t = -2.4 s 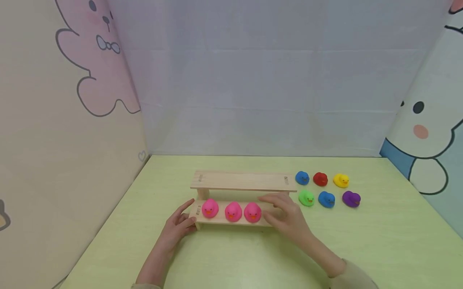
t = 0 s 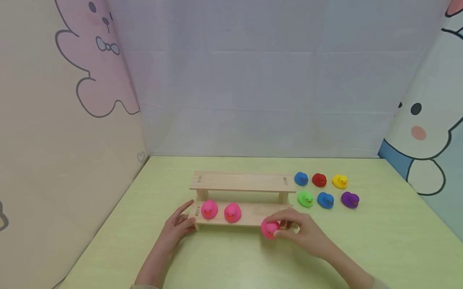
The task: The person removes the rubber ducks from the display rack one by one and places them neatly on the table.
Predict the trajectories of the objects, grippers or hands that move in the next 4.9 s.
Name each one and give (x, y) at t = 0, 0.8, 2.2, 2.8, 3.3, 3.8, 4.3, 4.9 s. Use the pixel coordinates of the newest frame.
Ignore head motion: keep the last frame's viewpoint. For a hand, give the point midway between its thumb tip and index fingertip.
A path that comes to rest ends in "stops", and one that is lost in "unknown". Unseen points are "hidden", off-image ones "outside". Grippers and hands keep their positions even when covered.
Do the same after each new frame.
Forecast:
pink rubber duck: (270, 229) (303, 218) (313, 224) stops
right hand: (269, 226) (303, 215) (314, 221) (314, 222) (314, 222) (315, 219) (313, 214) (293, 213)

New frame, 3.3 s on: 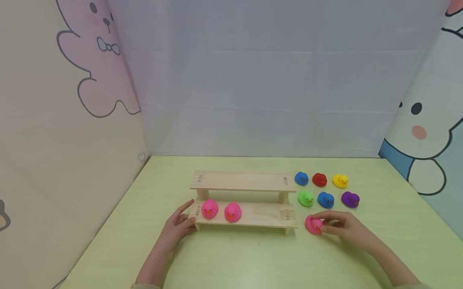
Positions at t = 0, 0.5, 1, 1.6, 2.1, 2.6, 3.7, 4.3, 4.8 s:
right hand: (315, 222) (315, 219) (313, 213) (294, 213) (266, 214) (239, 211) (230, 213) (229, 216) (230, 217)

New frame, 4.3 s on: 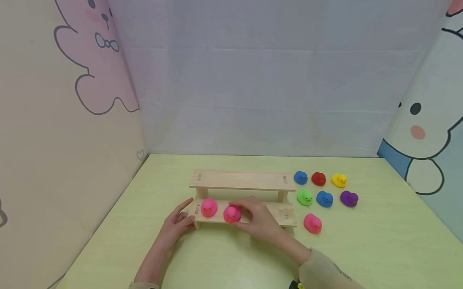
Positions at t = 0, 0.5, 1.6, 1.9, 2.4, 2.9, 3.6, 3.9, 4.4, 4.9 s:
pink rubber duck: (231, 214) (232, 215) (243, 232) (259, 230) (287, 218) (318, 206) (333, 214) (334, 220) (336, 225) (337, 225)
right hand: (229, 215) (229, 216) (241, 232) (257, 231) (286, 219) (316, 208) (331, 213) (332, 219) (333, 223) (334, 223)

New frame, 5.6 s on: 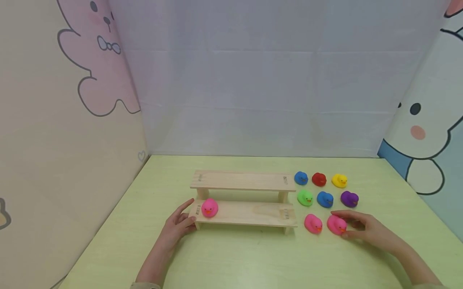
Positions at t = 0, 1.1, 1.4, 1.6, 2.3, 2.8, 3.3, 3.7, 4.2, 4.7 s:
right hand: (334, 223) (334, 223) (337, 222) (338, 219) (303, 206) (256, 205) (220, 205) (206, 206) stops

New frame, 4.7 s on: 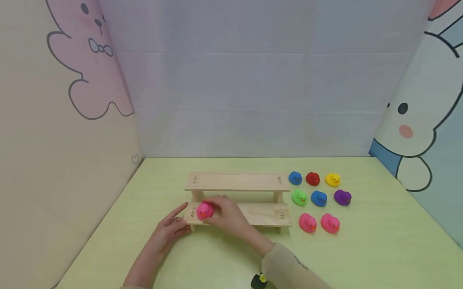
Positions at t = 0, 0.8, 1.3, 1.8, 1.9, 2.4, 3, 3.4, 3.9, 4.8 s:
pink rubber duck: (205, 211) (205, 215) (218, 223) (238, 217) (244, 216) (271, 211) (306, 209) (329, 207) (348, 210) (355, 221)
right hand: (201, 212) (202, 215) (214, 221) (235, 217) (240, 216) (269, 211) (304, 208) (327, 207) (345, 209) (352, 222)

